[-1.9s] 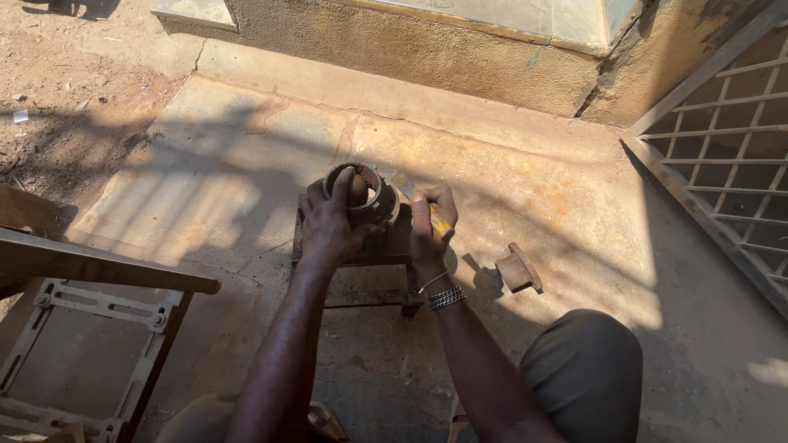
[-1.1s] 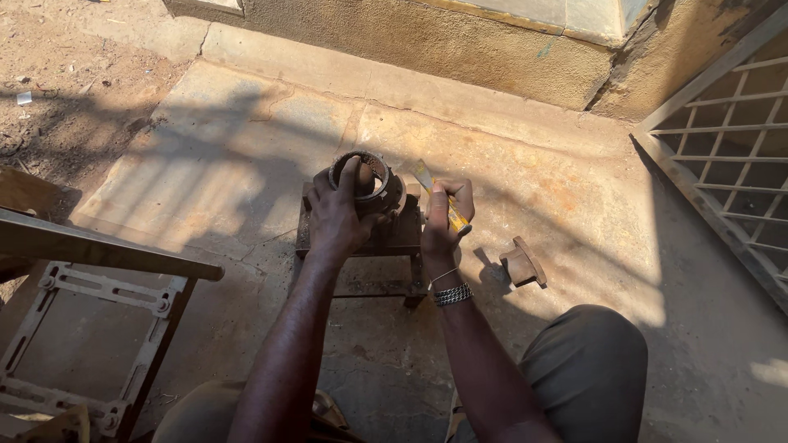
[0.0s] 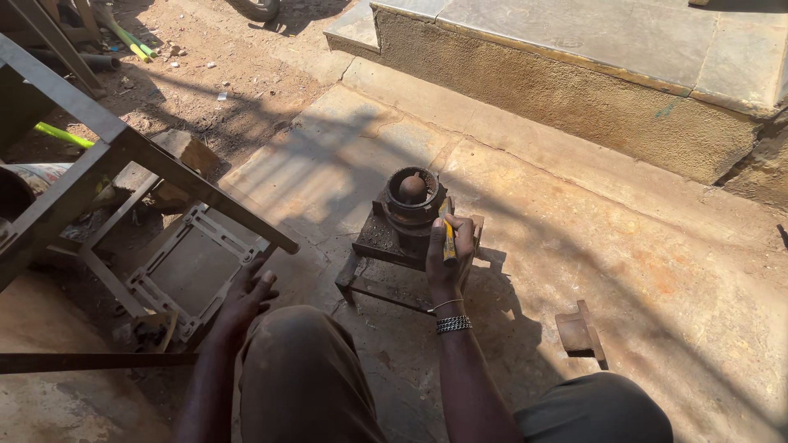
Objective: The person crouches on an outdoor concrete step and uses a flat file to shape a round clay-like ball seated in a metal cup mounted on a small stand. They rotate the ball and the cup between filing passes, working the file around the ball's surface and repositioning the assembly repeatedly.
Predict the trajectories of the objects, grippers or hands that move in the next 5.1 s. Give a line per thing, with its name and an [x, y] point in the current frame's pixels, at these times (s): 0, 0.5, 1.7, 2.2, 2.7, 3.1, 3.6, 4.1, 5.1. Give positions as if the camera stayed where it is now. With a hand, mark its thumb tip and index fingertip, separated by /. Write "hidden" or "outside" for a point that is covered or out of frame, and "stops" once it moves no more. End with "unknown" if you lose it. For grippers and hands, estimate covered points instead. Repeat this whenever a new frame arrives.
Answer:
yellow-handled flat scraper tool: [449, 231] [453, 234] [476, 239] [501, 226] [513, 223] [486, 228] [498, 235] [519, 233] [518, 232]
dark metal cup assembly with ball: [412, 206] [412, 206] [431, 222] stops
left hand: [270, 264]/[257, 252] [266, 321]/[262, 321] [450, 183]/[452, 169] [431, 185]/[440, 168] [437, 189]/[442, 182] [439, 186]/[441, 180] [435, 186]/[439, 179] [434, 187]/[437, 179] [438, 188]/[445, 179]
right hand: [438, 222]/[445, 221] [443, 221]/[445, 224] [481, 223]/[471, 228] [505, 215]/[491, 216] [515, 211]/[506, 218] [505, 218]/[496, 225] [504, 220]/[493, 228] [515, 216]/[504, 220] [519, 224]/[510, 229]

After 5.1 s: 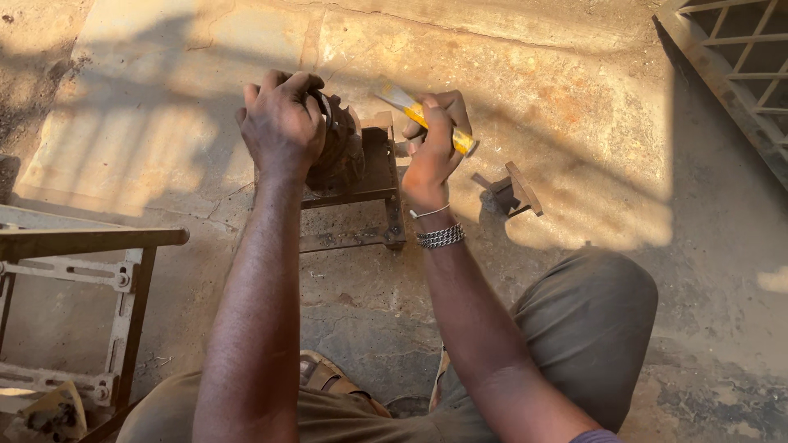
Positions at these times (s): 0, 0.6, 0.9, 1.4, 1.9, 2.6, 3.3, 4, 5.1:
yellow-handled flat scraper tool: [425, 117] [411, 138] [384, 135] [409, 135] [419, 121] [407, 105] [388, 117] [420, 98] [415, 106]
dark metal cup assembly with ball: [327, 140] [326, 140] [329, 139] [326, 138] [330, 138] [321, 131] stops
left hand: [310, 93]/[313, 76] [302, 95]/[302, 80] [302, 85]/[300, 73] [304, 84]/[296, 69] [308, 83]/[295, 65] [332, 166]/[291, 60] [328, 156]/[307, 68] [321, 159]/[300, 71] [338, 161]/[276, 64]
right hand: [423, 106]/[415, 115] [400, 118]/[391, 132] [398, 116]/[393, 135] [398, 115]/[393, 132] [403, 100]/[395, 116] [402, 82]/[394, 101] [399, 91]/[400, 107] [412, 88]/[407, 98] [404, 92]/[396, 105]

